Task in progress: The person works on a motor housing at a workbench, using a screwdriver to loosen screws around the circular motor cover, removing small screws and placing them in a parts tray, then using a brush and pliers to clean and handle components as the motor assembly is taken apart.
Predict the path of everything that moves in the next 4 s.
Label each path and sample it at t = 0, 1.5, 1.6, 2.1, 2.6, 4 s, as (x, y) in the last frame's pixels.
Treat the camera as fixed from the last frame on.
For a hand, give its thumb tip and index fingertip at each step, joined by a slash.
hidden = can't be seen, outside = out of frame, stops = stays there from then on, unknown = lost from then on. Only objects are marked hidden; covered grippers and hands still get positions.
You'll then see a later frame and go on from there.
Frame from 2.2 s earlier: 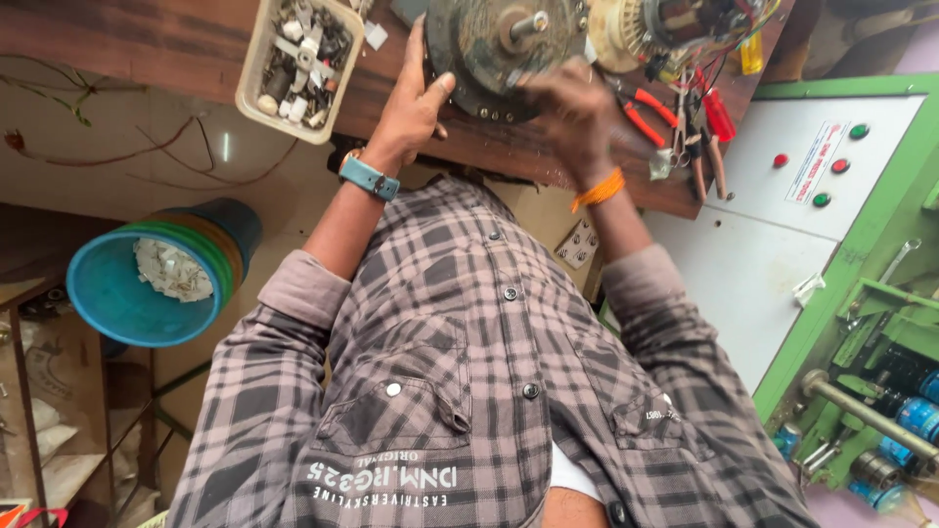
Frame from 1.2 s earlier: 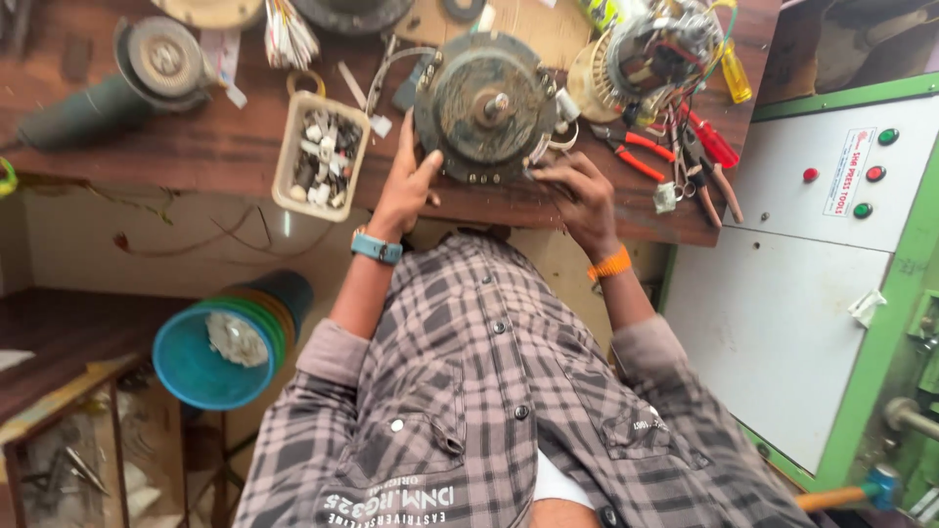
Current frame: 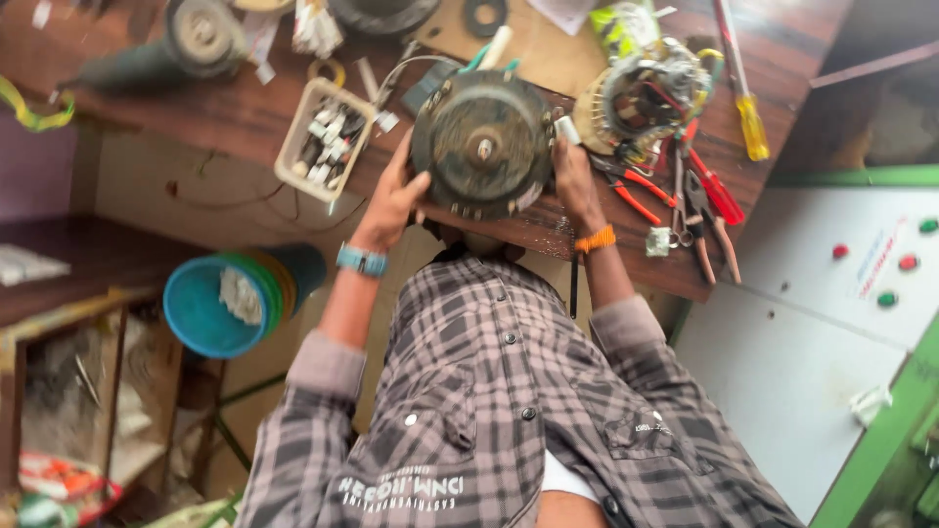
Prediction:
round dark motor housing with shaft: (483, 145) (812, 60) (812, 60) (812, 60) (812, 60) (820, 8)
paintbrush with red handle: hidden (663, 115) (663, 115) (705, 79) (860, 139) outside
long dark metal file: (572, 264) (535, 233) (539, 232) (530, 225) (510, 156) (522, 171)
left hand: (430, 174)/(418, 125) (543, 266)/(532, 263) (538, 264)/(526, 263) (521, 249)/(513, 244) (499, 191)/(491, 186) (658, 75)/(641, 45)
right hand: (562, 137)/(550, 144) (766, 80)/(760, 74) (714, 104)/(710, 95) (708, 90)/(721, 66) (929, 133)/(911, 114) outside

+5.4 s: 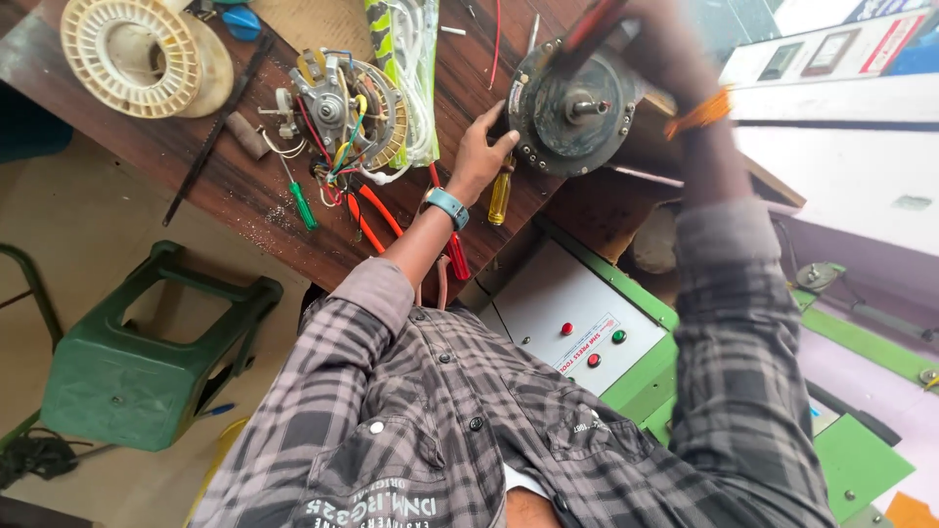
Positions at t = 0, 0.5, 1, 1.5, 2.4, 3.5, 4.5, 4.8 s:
round dark motor housing with shaft: (572, 109) (571, 110) (563, 105) (564, 106) (560, 107) (564, 111) (545, 98) (539, 98)
paintbrush with red handle: (587, 32) (580, 48) (676, 89) (536, 147) (709, 88) (612, 66) (639, 136) (672, 104)
left hand: (516, 132)/(506, 99) (511, 132)/(502, 97) (503, 133)/(496, 99) (500, 134)/(493, 91) (495, 142)/(484, 72) (506, 150)/(491, 89) (491, 142)/(449, 81) (493, 124)/(470, 65)
right hand: (563, 84)/(557, 69) (605, 64)/(608, 50) (669, 83)/(682, 82) (538, 147)/(549, 133) (661, 83)/(661, 81) (620, 87)/(638, 76) (619, 142)/(642, 137) (643, 105)/(668, 105)

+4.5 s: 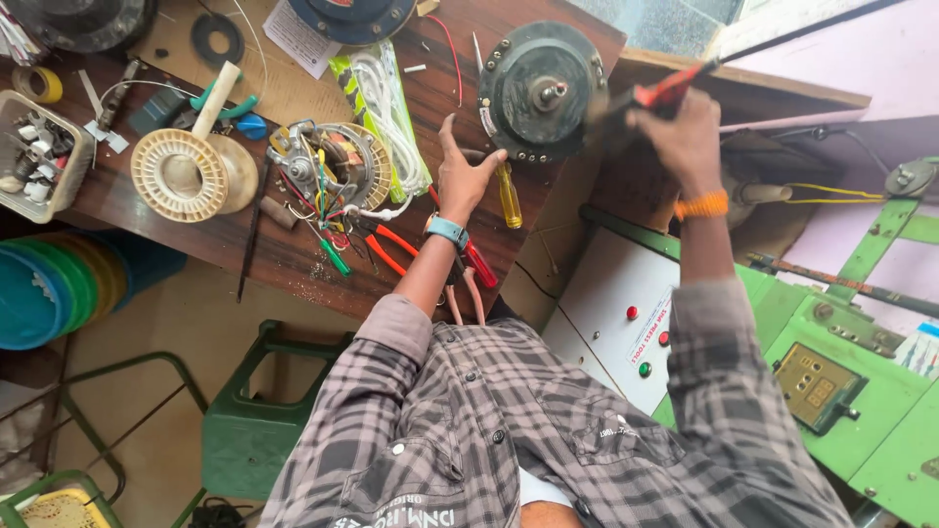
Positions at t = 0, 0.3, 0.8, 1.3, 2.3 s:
paintbrush with red handle: (648, 97) (668, 54) (627, 140) (681, 85) (474, 158)
left hand: (504, 152)/(450, 111) (501, 135)/(464, 91) (489, 138)/(473, 110) (551, 95)/(565, 48) (403, 249)/(425, 239)
right hand: (628, 109)/(652, 96) (638, 66)/(665, 56) (604, 150)/(627, 123) (663, 88)/(680, 76) (475, 184)/(456, 190)

